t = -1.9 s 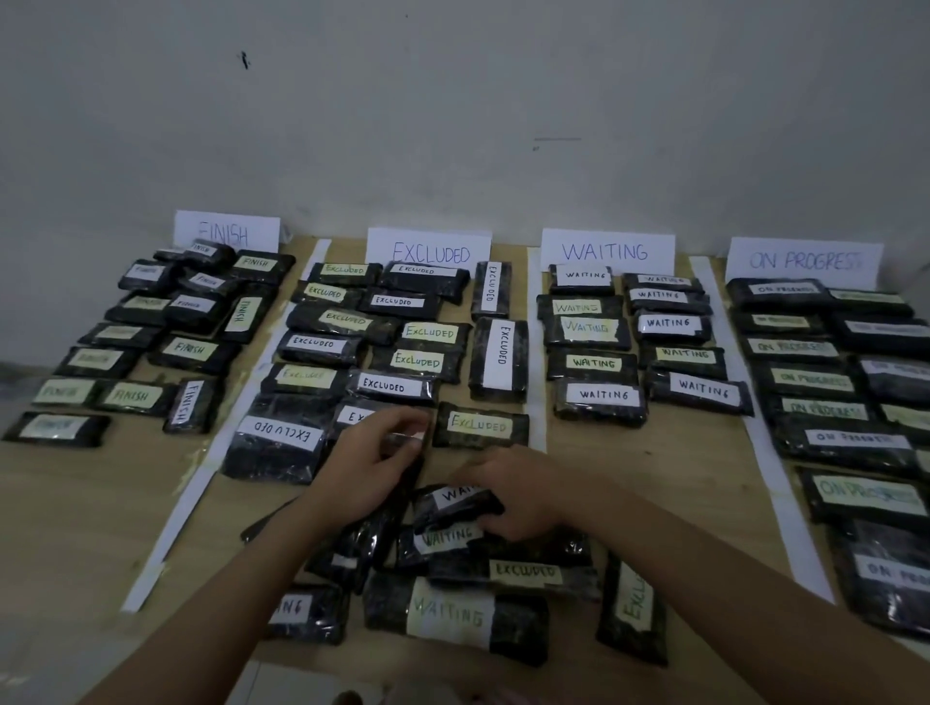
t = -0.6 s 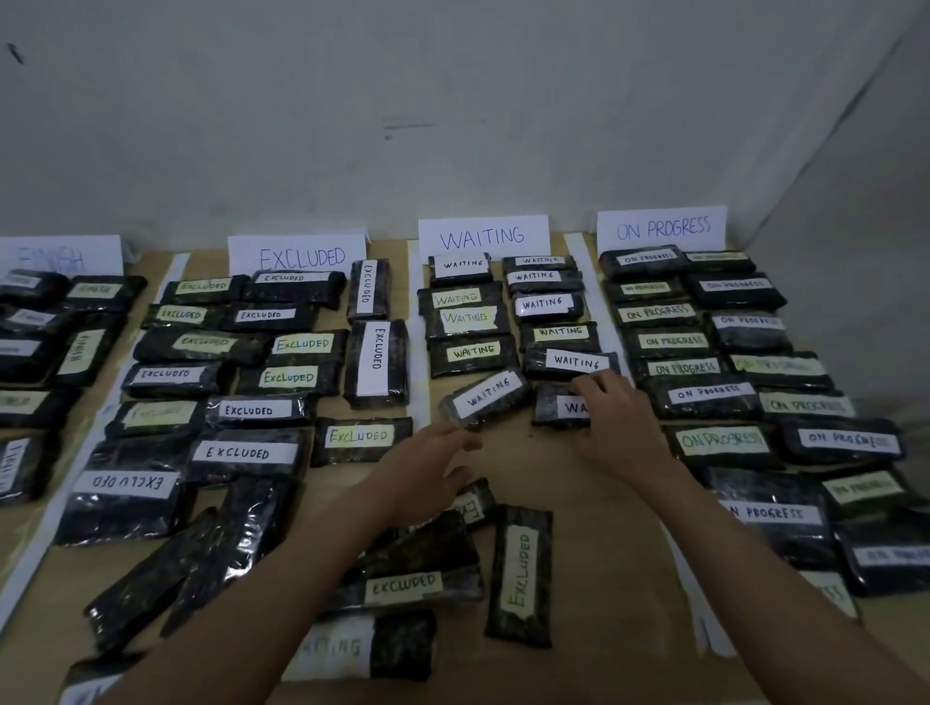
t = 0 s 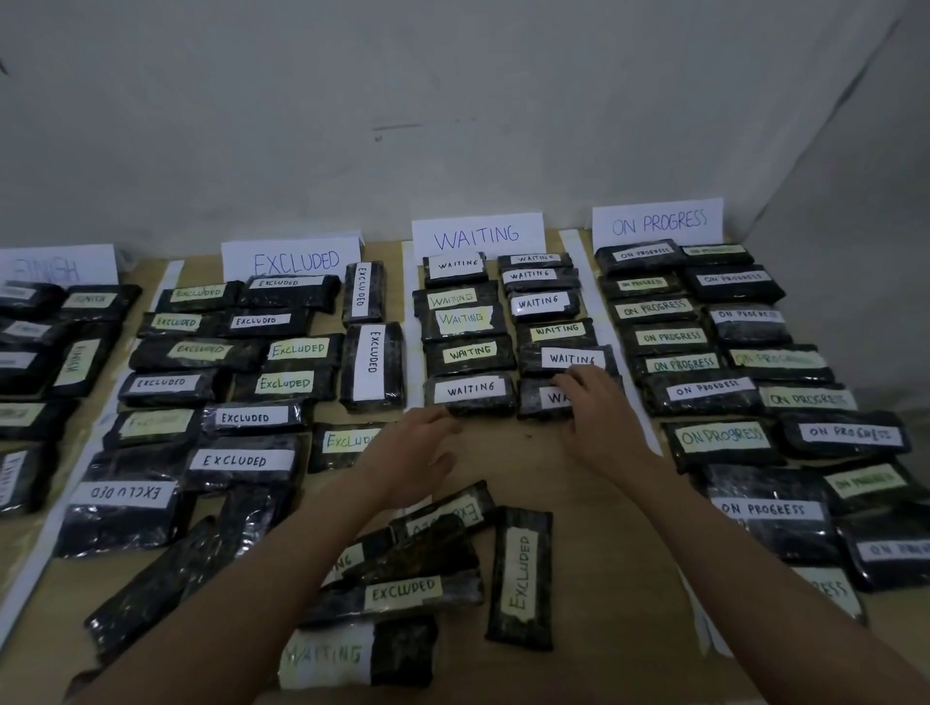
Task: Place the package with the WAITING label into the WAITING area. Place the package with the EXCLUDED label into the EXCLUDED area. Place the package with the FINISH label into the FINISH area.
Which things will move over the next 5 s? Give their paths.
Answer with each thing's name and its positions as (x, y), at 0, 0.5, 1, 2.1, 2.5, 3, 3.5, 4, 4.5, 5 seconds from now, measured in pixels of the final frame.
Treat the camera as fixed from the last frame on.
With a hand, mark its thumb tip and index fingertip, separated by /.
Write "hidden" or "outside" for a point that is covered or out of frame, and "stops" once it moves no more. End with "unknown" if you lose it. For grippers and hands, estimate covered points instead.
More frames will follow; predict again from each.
black package with yellow EXCLUDED label: (445, 516) (439, 519) (403, 411) (8, 594) (6, 642) (42, 641) stops
black package with yellow WAITING label: (155, 584) (155, 584) (155, 584) (155, 584) (155, 584) (132, 604) (42, 565) (96, 501) (244, 508) (464, 442)
left hand: (458, 446)/(463, 417) (386, 487)/(402, 461) (406, 422)/(410, 406) outside outside outside/(9, 568) (1, 549)/(48, 525) outside/(17, 499) (189, 587)/(173, 546) (355, 504)/(369, 460)
right hand: (586, 438)/(562, 393) (483, 511)/(438, 482) (451, 386)/(429, 336) outside/(25, 544) outside/(23, 620) (109, 629)/(80, 581) (25, 590)/outside (123, 544)/(148, 470) (209, 498)/(283, 478) (452, 475)/(444, 417)

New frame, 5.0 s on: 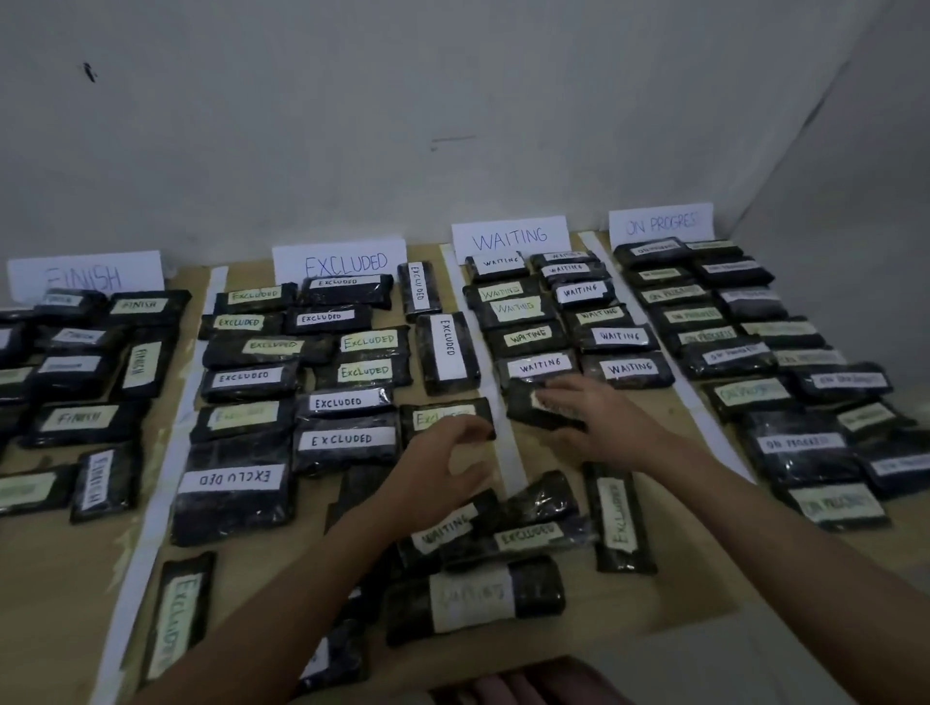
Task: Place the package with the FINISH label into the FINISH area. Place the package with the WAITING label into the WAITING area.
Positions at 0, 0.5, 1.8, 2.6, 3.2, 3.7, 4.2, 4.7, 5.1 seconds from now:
black package with yellow FINISH label: (535, 503) (535, 503) (528, 415) (207, 501) (25, 565) (35, 573) stops
black package with white WAITING label: (317, 658) (317, 658) (317, 658) (317, 658) (317, 658) (317, 658) (297, 665) (320, 633) (527, 468)
left hand: (487, 456)/(490, 419) (486, 454)/(490, 423) (525, 446)/(508, 418) (206, 599)/(148, 554) outside outside/(3, 560) (164, 594)/(186, 548) (228, 583)/(253, 543) (418, 519)/(441, 491)
right hand: (551, 432)/(534, 384) (564, 444)/(527, 414) (552, 424)/(560, 385) (147, 524)/(184, 443) (8, 596)/outside (84, 568)/(60, 550) outside/(220, 639) (273, 695)/(267, 612) (514, 507)/(513, 446)

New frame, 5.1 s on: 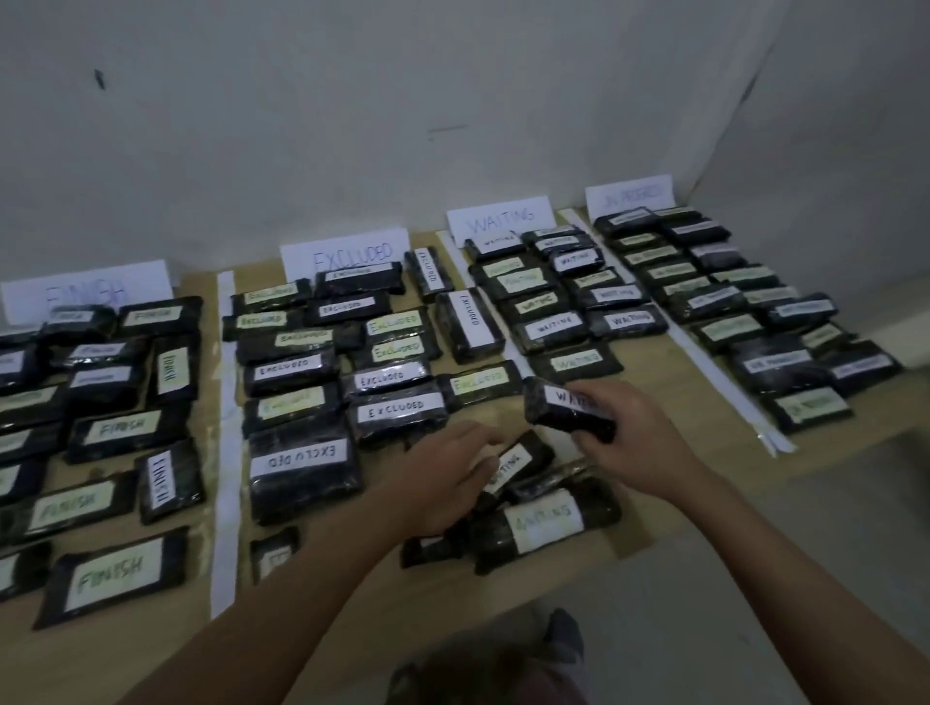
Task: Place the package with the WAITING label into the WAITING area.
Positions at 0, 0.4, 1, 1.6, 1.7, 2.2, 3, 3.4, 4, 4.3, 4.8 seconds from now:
black package with white WAITING label: (570, 408) (659, 370) (652, 343) stops
black package with yellow EXCLUDED label: (648, 445) (648, 445) (648, 445) (673, 452) (673, 444) (506, 423) (345, 564) stops
black package with yellow WAITING label: (435, 479) (435, 479) (435, 479) (435, 479) (435, 479) (435, 479) (435, 479) (436, 481) (474, 439) (463, 425) (543, 409)
left hand: (501, 450)/(511, 429) (629, 397)/(630, 380) (602, 400)/(599, 383) (589, 419)/(590, 400) (584, 419)/(584, 401) (428, 492)/(423, 472) (271, 561)/(282, 535) (328, 533)/(339, 509) (398, 481)/(404, 459) (427, 429)/(435, 412) (545, 439)/(536, 405)
right hand: (575, 434)/(564, 384) (682, 385)/(665, 348) (680, 373)/(651, 344) (682, 441)/(634, 426) (689, 449)/(636, 418) (500, 453)/(483, 395) (352, 613)/(359, 567) (406, 540)/(430, 488) (498, 447)/(478, 429) (492, 439)/(475, 410) (526, 405)/(551, 361)

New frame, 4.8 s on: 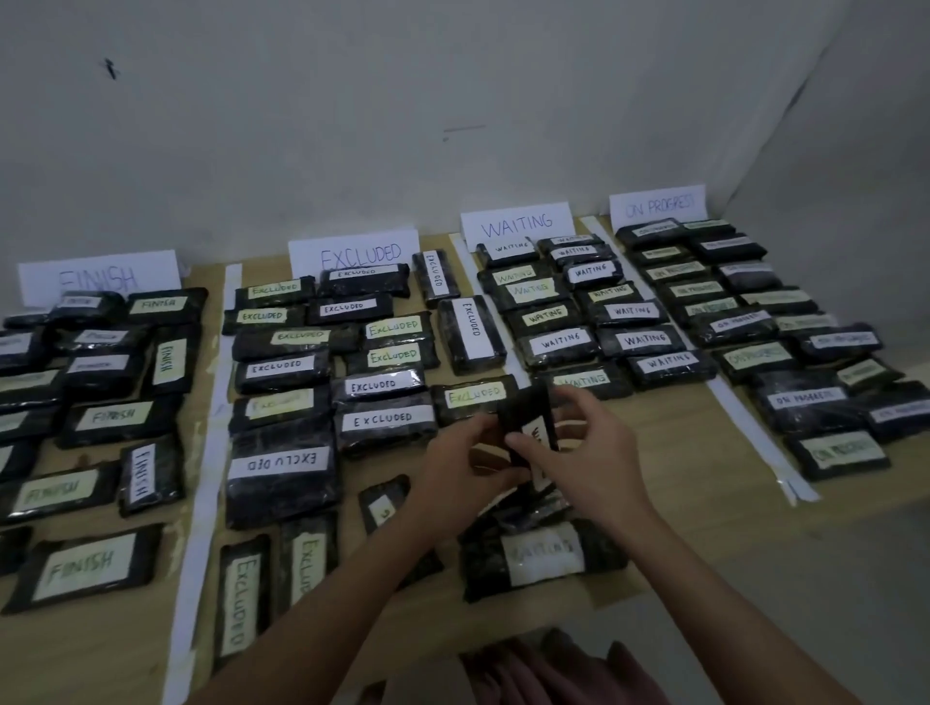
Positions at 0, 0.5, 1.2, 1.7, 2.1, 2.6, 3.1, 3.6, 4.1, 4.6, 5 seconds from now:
black package with yellow WAITING label: (532, 435) (609, 404) (601, 422) stops
small black package with yellow WAITING label: (395, 523) (395, 523) (395, 523) (401, 538) (439, 494) (681, 412) (687, 409) stops
black package with pale yellow WAITING label: (502, 493) (502, 493) (502, 493) (502, 493) (502, 493) (502, 493) (502, 493) (505, 490) (518, 407) (663, 450) (709, 442)
left hand: (529, 469)/(522, 432) (578, 453)/(568, 409) (426, 476)/(432, 448) (335, 523)/(337, 484) (364, 484)/(369, 451) (584, 425)/(589, 399) (541, 447)/(546, 424) (489, 502)/(471, 475) (497, 430)/(497, 405) (633, 459)/(619, 403) (563, 466)/(566, 428)
right hand: (511, 431)/(543, 384) (592, 429)/(574, 360) (515, 461)/(485, 436) (411, 515)/(357, 530) (469, 480)/(414, 451) (709, 425)/(679, 379) (708, 457)/(685, 421) (583, 462)/(559, 451) (588, 436)/(570, 395) (689, 464)/(665, 435) (721, 492)/(690, 442)

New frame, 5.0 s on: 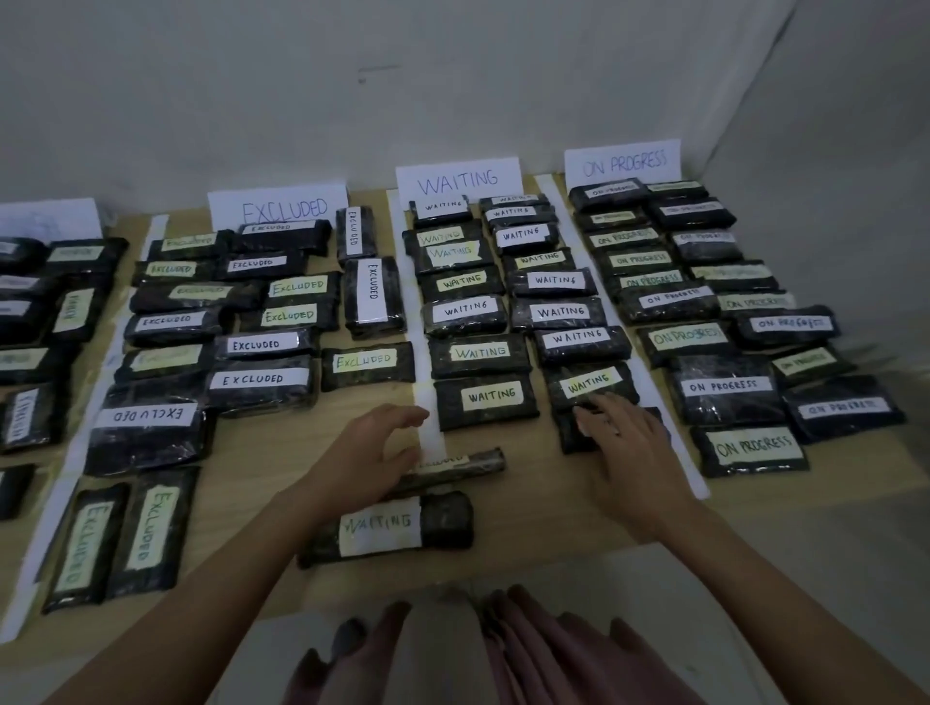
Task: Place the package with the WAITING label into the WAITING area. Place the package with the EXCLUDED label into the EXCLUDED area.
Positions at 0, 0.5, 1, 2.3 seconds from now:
thin black package with yellow EXCLUDED label: (443, 470) (426, 472) (381, 444) (256, 440)
large black package with wide WAITING label: (387, 528) (387, 528) (387, 528) (390, 478)
left hand: (417, 441)/(430, 402) (370, 450)/(379, 419) (315, 435)/(323, 422) (272, 461)/(292, 441)
right hand: (603, 481)/(580, 425) (454, 469)/(440, 437) (422, 470)/(408, 431) (396, 511)/(387, 441)

